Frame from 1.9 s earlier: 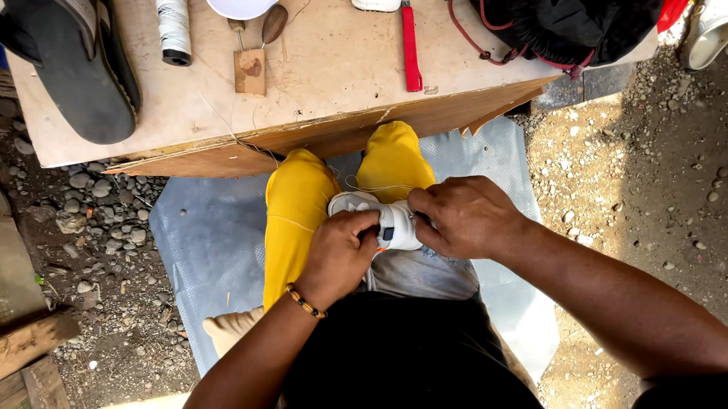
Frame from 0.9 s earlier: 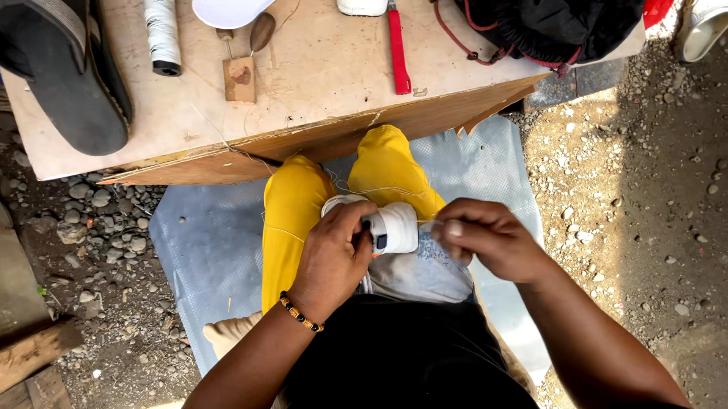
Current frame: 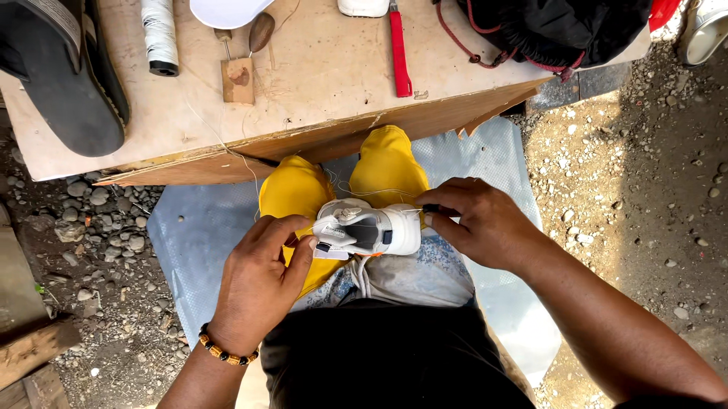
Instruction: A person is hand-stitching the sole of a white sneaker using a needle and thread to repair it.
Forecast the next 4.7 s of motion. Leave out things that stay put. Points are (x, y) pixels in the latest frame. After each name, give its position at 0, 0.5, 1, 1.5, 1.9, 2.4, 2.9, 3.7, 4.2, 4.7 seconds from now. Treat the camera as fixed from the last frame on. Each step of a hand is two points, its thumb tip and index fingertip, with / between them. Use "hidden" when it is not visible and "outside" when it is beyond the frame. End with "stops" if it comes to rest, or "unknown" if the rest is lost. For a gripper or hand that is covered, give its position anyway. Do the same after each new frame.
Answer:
dark-handled stitching awl: (433, 209) (441, 211) (439, 215) (436, 219) (434, 222) (492, 187) (442, 239) (430, 223) (423, 214) (417, 218)
white stitching thread: (404, 210) (419, 216) (349, 237) (375, 251) (396, 223) (421, 190) (380, 268) (378, 274) (336, 234) (318, 234)
left hand: (310, 241)/(309, 225) (306, 243)/(306, 227) (321, 253)/(298, 256) (382, 264)/(369, 258) (379, 258)/(357, 254) (388, 257)/(380, 231) (388, 234)/(396, 240) (381, 243)/(379, 254) (324, 266)/(303, 241) (367, 239)/(381, 231)
right hand: (428, 216)/(417, 202) (443, 217)/(428, 203) (701, 194)/(642, 207) (443, 217)/(438, 227) (401, 239)/(434, 225) (470, 196)/(473, 184) (437, 244)/(421, 224) (415, 244)/(414, 242) (422, 225)/(420, 216) (415, 229)/(419, 211)

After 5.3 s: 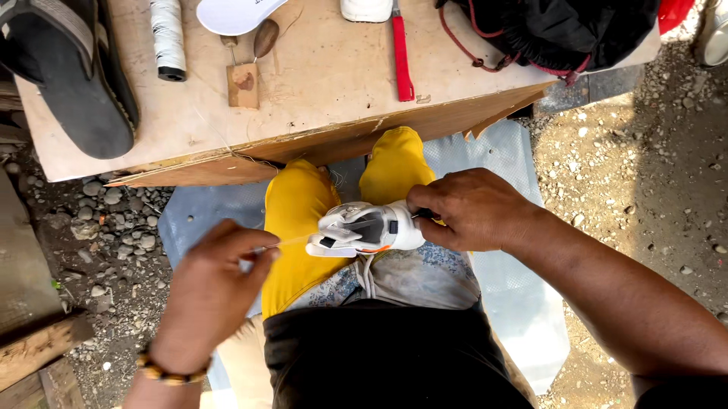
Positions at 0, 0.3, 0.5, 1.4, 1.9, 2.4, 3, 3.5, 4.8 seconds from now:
dark-handled stitching awl: (421, 212) (415, 211) (416, 211) (429, 217) (436, 220) (443, 214) (448, 216) hidden hidden
white stitching thread: (298, 237) (362, 227) (286, 210) (298, 209) (299, 208) (302, 220) (364, 230) (293, 218) (415, 217)
left hand: (278, 256)/(284, 245) (308, 258)/(326, 264) (357, 233)/(370, 222) (368, 228)/(374, 217) (252, 208)/(256, 195) (273, 222)/(278, 220) (313, 253)/(311, 267) (386, 256)/(366, 247) (384, 253)/(369, 245)
right hand: (417, 219)/(417, 212) (415, 215)/(412, 209) (416, 219)/(409, 208) (443, 228)/(433, 231) (414, 231)/(427, 213) (433, 217)/(420, 206) (447, 222)/(434, 207) (724, 160)/(721, 189) (433, 216)/(420, 212)

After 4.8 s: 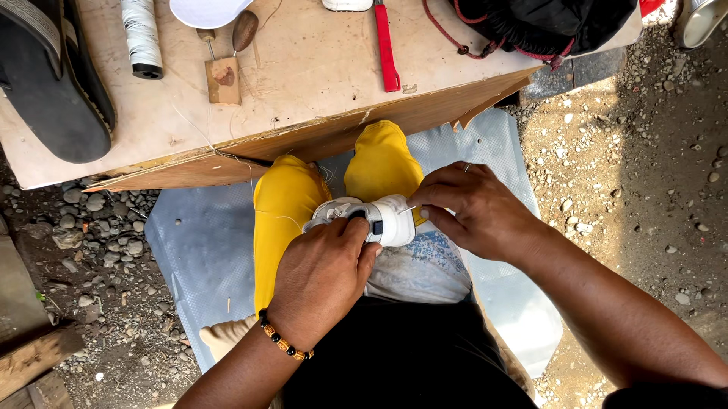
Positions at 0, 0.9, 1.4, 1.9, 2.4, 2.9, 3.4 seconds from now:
dark-handled stitching awl: hidden hidden (431, 205) (435, 221) (435, 230) (423, 228) (407, 221)
white stitching thread: (405, 210) (659, 95) (334, 233) (376, 266) (373, 267) (372, 269) (273, 224)
left hand: (376, 248)/(360, 241) (375, 247)/(358, 243) (304, 248)/(280, 275) (379, 240)/(381, 227) (373, 227)/(380, 239) (372, 231)/(374, 241) (366, 245)/(370, 240)
right hand: (424, 208)/(410, 204) (590, 167)/(576, 145) (397, 223)/(434, 219) (430, 229)/(414, 201) (429, 235)/(409, 215) (419, 227)/(404, 221) (406, 231)/(399, 214)

